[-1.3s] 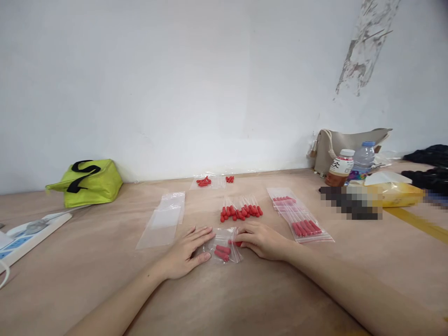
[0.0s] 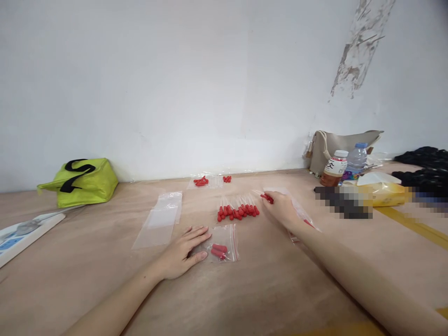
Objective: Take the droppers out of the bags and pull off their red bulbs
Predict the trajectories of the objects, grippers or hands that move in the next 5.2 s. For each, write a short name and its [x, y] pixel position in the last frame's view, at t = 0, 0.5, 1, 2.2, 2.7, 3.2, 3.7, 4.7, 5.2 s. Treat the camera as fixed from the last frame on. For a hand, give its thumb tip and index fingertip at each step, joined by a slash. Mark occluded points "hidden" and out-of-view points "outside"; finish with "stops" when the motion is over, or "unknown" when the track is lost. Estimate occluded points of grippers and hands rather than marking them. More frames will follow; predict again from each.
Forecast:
clear zip bag: [217, 245] [217, 243] [216, 242] [217, 246] [200, 262] [202, 266] [159, 227] [156, 231] [151, 236]
clear zip bag: [301, 222] [301, 222] [301, 222] [301, 222] [301, 222] [301, 222] [301, 222] [307, 227] [228, 272]
bunch of red-bulb droppers: [266, 197] [263, 207] [261, 210] hidden hidden hidden hidden hidden hidden
bunch of red-bulb droppers: [218, 251] [218, 251] [218, 251] [245, 228] [245, 191] [232, 213] [233, 212] hidden hidden
right hand: [266, 199]/[263, 198] [258, 207]/[259, 205] [236, 245]/[233, 243] [248, 223]/[244, 222] [244, 193]/[241, 188] [231, 217]/[226, 211] [261, 209]/[258, 199] [300, 220]/[311, 221] [225, 260]/[223, 253]

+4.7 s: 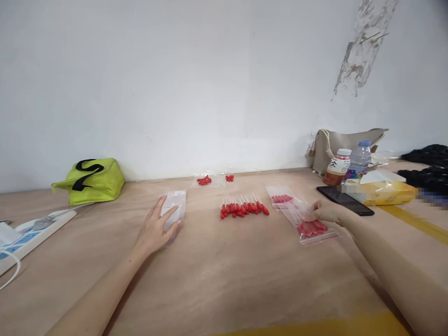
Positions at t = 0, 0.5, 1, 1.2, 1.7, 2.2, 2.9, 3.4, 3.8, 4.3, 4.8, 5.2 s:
clear zip bag: [308, 223] [231, 260] [240, 278] [251, 284] [250, 249] [250, 245] [250, 260] [247, 261] [247, 261] [241, 246] stops
left hand: [176, 220]/[176, 207] [206, 239]/[209, 223] [221, 269]/[218, 248] [239, 299]/[240, 263] [224, 240]/[218, 234] [237, 241]/[229, 229] [232, 245]/[233, 238] [234, 238]/[226, 248] [230, 237]/[223, 245] [218, 235]/[223, 233] [221, 241]/[227, 237] [226, 246]/[234, 237]
right hand: [302, 217]/[312, 218] [228, 254]/[226, 248] [240, 254]/[238, 245] [245, 263]/[246, 252] [241, 259]/[242, 238] [242, 240]/[235, 232] [233, 236]/[227, 241] [231, 236]/[227, 238] [233, 234]/[229, 238] [246, 251]/[246, 239] [250, 241]/[248, 237] [249, 240]/[248, 238]

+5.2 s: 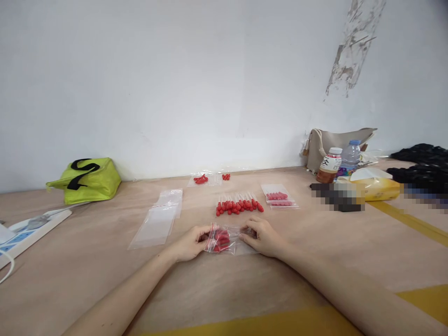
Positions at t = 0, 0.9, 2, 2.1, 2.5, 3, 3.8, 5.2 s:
bunch of red-bulb droppers: [214, 232] [196, 232] [208, 208] [207, 208] [207, 208] [212, 208] stops
bunch of red-bulb droppers: [222, 244] [221, 247] [221, 247] [221, 247] [221, 247] [221, 247] [218, 248] [179, 252]
left hand: [220, 241]/[228, 233] [204, 239]/[208, 233] [213, 199]/[213, 201] [212, 199]/[211, 201] [210, 203]/[208, 203] [206, 209]/[204, 211] [220, 257]/[221, 249] [188, 252]/[184, 250]
right hand: [243, 236]/[242, 233] [242, 237]/[242, 234] [242, 237]/[241, 234] [242, 237]/[242, 234] [242, 237]/[241, 234] [241, 237]/[241, 235] [239, 246]/[240, 237] [242, 246]/[241, 237]

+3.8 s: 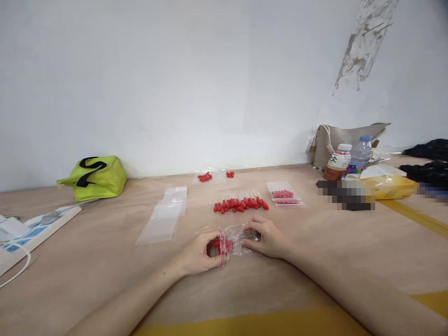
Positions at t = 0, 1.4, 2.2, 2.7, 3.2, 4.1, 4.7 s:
bunch of red-bulb droppers: [223, 245] [184, 249] [206, 206] [203, 207] hidden hidden [213, 208]
left hand: [225, 255]/[226, 246] [193, 249]/[189, 247] [213, 194]/[212, 196] [211, 198]/[207, 203] unknown
right hand: [244, 244]/[245, 235] [247, 244]/[246, 235] [249, 244]/[243, 233] [249, 244]/[242, 232] [248, 244]/[242, 232] [248, 244]/[242, 232] [251, 260]/[237, 233]

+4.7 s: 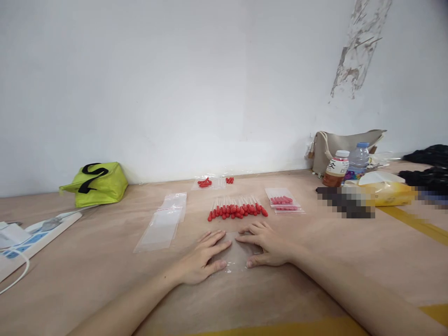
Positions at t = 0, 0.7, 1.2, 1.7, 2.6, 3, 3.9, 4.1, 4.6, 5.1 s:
clear zip bag: [231, 253] [177, 240] [151, 234] [147, 236] stops
clear zip bag: [283, 200] [283, 200] [282, 198] [282, 197] [215, 254] [220, 253] [219, 260] [221, 260] [217, 257] [216, 262]
right hand: [250, 269]/[236, 240] [269, 206]/[266, 203] unknown

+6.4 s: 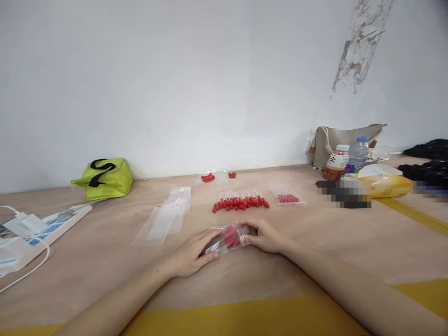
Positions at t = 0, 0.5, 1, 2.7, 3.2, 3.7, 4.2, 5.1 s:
bunch of red-bulb droppers: [230, 236] [233, 236] [236, 235] [207, 212] [204, 207] [205, 208] stops
left hand: [217, 256]/[225, 231] [219, 252]/[228, 231] [220, 251]/[228, 232] [209, 204]/[210, 208] [208, 195]/[207, 195] unknown
right hand: [240, 240]/[234, 232] [238, 247]/[237, 234] [241, 244]/[238, 238] [247, 226]/[243, 221] [250, 237]/[250, 241] [250, 237]/[249, 241] [248, 237]/[247, 237] [247, 235]/[244, 238]

